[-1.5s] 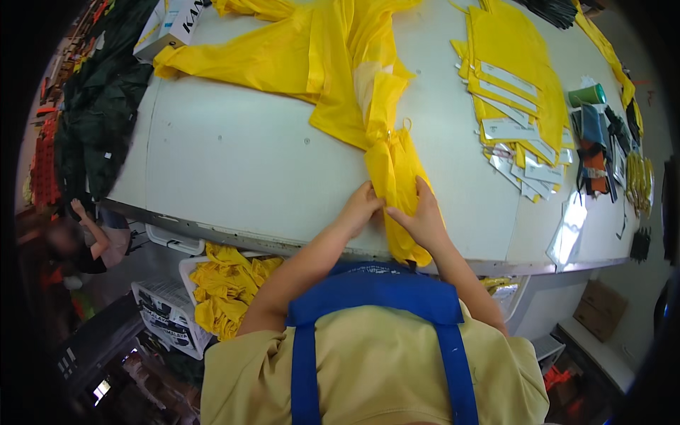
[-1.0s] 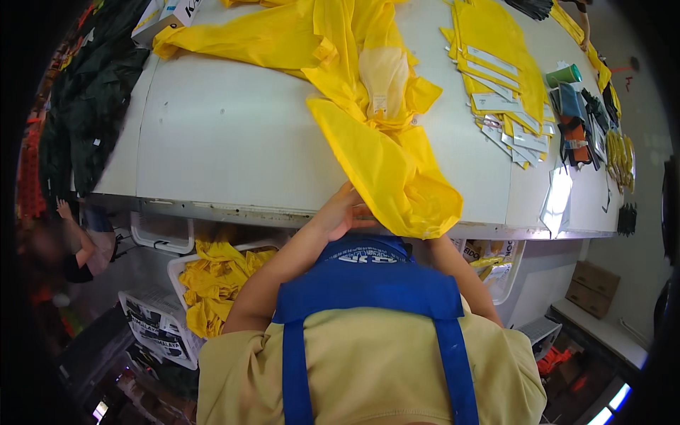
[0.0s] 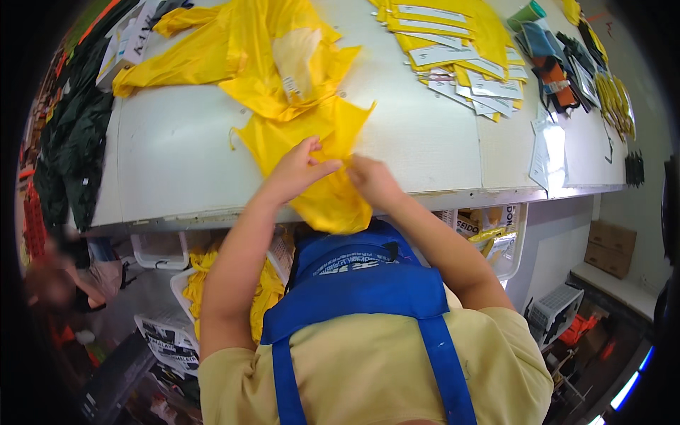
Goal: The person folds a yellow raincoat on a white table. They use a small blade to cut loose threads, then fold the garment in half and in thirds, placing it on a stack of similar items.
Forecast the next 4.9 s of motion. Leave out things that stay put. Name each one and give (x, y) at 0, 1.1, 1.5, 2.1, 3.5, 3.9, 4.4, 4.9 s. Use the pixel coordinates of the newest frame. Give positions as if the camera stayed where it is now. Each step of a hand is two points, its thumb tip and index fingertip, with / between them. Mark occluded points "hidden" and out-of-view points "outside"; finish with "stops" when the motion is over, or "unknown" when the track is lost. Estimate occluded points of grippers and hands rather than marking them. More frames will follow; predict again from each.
yellow raincoat: (285, 58) (286, 82) (286, 83) (283, 85) (295, 92) stops
small metal thread snips: hidden (340, 117) (349, 125) (425, 117) (438, 122) stops
left hand: (333, 164)/(326, 143) (319, 134)/(318, 126) (324, 138)/(323, 132) (343, 167)/(341, 146) (308, 176)/(320, 185) (284, 187)/(279, 188) (309, 159)/(304, 159) (308, 179)/(298, 167)
right hand: (349, 172)/(350, 166) (345, 125)/(344, 118) (356, 131)/(353, 123) (419, 124)/(432, 104) (422, 140)/(420, 139) (417, 121)/(423, 105) (382, 236)/(385, 228) (407, 130)/(410, 127)

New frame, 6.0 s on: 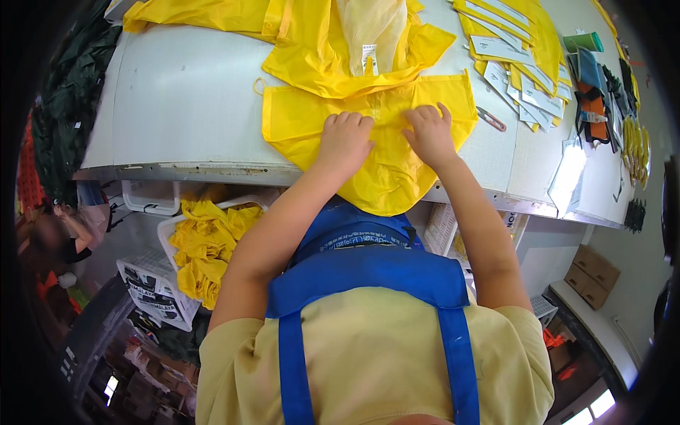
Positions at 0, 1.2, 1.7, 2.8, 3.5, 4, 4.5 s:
yellow raincoat: (342, 48) (348, 55) (347, 56) (344, 51) (334, 21) (332, 7) (337, 4)
small metal thread snips: (491, 119) (494, 122) (421, 152) (522, 146) stops
left hand: (368, 148)/(371, 121) (394, 168)/(392, 157) (390, 163)/(389, 152) (347, 170)/(347, 150) (344, 157)/(345, 122) (382, 131)/(386, 101) (380, 144)/(387, 107)
right hand: (409, 130)/(405, 113) (496, 129)/(498, 121) (424, 164)/(421, 141) (467, 128)/(486, 111) (369, 156)/(374, 124) (399, 78)/(401, 51) (409, 140)/(398, 116)

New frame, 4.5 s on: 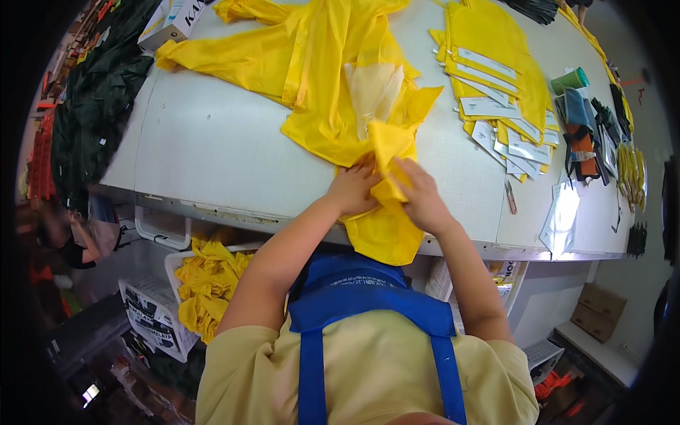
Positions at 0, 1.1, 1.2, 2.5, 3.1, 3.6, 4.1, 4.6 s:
yellow raincoat: (345, 72) (334, 71) (332, 72) (330, 40) (328, 39) (331, 36) stops
left hand: (379, 200)/(386, 168) (352, 213)/(363, 197) (350, 192)/(357, 181) (358, 196)/(358, 188) (354, 175)/(350, 168) (349, 166)/(351, 158) (353, 157)/(354, 152) (342, 143)/(344, 131)
right hand: (404, 198)/(395, 177) (386, 229)/(377, 216) (380, 198)/(385, 192) (375, 197)/(374, 187) (369, 175)/(367, 164) (370, 169)/(371, 149) (380, 160)/(387, 136) (394, 147)/(394, 139)

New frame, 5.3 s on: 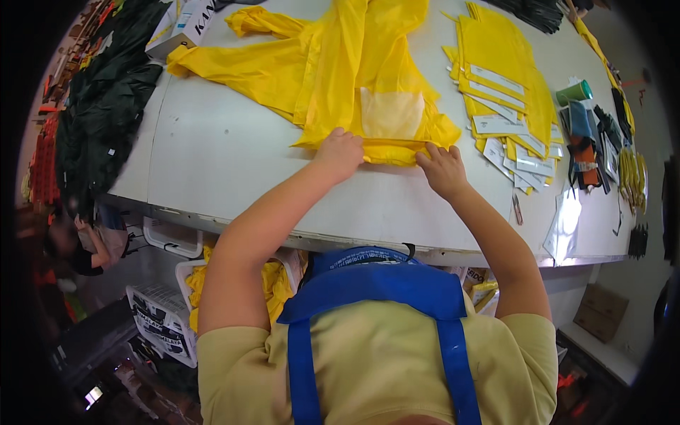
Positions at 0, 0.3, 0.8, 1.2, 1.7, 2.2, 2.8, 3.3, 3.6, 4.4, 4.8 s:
yellow raincoat: (356, 66) (354, 82) (354, 85) (354, 87) (354, 88) (353, 90) (350, 91) (357, 94) (367, 99) (366, 113) (362, 124)
small metal thread snips: (517, 208) (517, 208) (517, 208) (517, 208) (517, 208) (517, 208) (517, 208) (517, 208) (517, 208) (416, 167) (378, 179)
left hand: (362, 163)/(353, 156) (363, 170)/(360, 166) (410, 187)/(417, 171) (412, 190)/(416, 181) (412, 190)/(411, 186) (418, 187)/(413, 183) (417, 190)/(412, 185) (383, 164)/(379, 163) (347, 149)/(343, 148) (352, 177)/(349, 173) (356, 186)/(353, 183)
right hand: (427, 167)/(422, 157) (416, 176)/(411, 170) (426, 185)/(430, 175) (430, 180)/(430, 175) (426, 182)/(427, 173) (427, 184)/(431, 171) (422, 192)/(425, 186) (441, 189)/(444, 185) (468, 188)/(478, 176) (425, 180)/(424, 165) (388, 189)/(385, 174)

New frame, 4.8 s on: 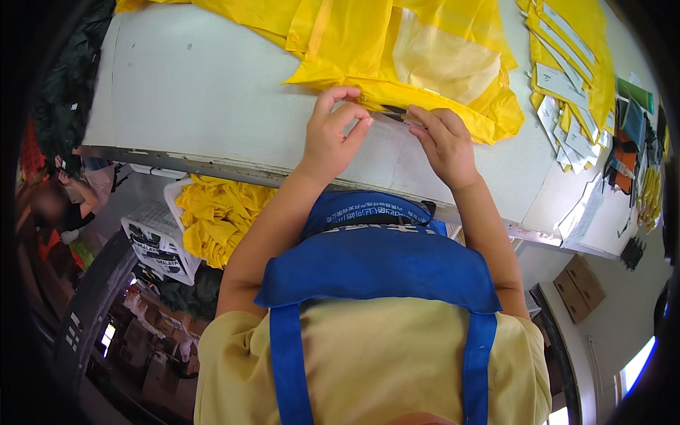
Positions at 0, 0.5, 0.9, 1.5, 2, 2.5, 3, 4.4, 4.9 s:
yellow raincoat: (388, 34) (385, 34) (388, 35) (387, 26) (426, 27) (412, 20) (386, 45) (355, 112) (363, 98)
small metal thread snips: (402, 116) (405, 103) (384, 95) (384, 87) (379, 94) (436, 83) (327, 98) (310, 360) (336, 323)
left hand: (368, 120)/(364, 117) (364, 127)/(361, 122) (346, 92)/(350, 85) (330, 73)/(317, 55) (404, 155)/(412, 131) (177, 94)/(161, 92) (269, 201)/(265, 173) (290, 211)/(304, 220) (299, 215)/(321, 212)
right hand: (413, 131)/(413, 111) (417, 120)/(416, 102) (404, 113)/(403, 94) (408, 102)/(407, 83) (385, 96)/(386, 89) (426, 108)/(422, 92) (362, 93)/(344, 85) (337, 247)/(328, 241) (367, 214)/(370, 207)

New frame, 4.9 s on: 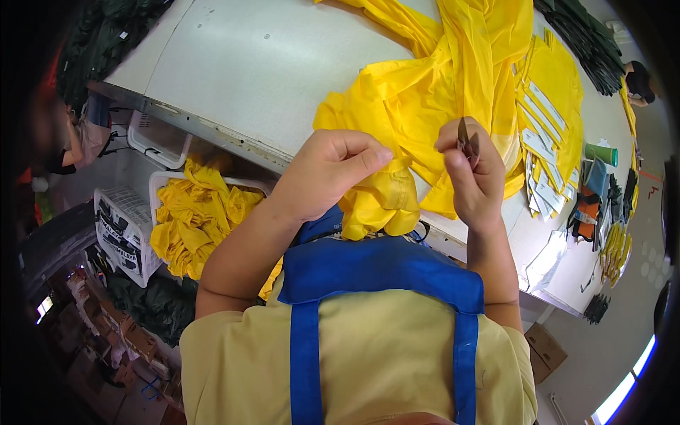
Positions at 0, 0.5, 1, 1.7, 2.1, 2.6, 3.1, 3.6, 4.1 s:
yellow raincoat: (448, 90) (449, 88) (451, 85) (453, 76) (455, 71) (450, 74) (454, 66) (468, 66) (478, 80)
small metal thread snips: (467, 146) (420, 167) (427, 162) (418, 153) (474, 133) (448, 146) (482, 95) (499, 84) hidden
right hand: (431, 159)/(439, 149) (423, 180)/(427, 150) (425, 171)/(433, 145) (416, 157)/(420, 140) (427, 156)/(447, 122) (431, 147)/(431, 140) (449, 85)/(446, 82) (481, 71)/(476, 84) (483, 124)/(473, 113)

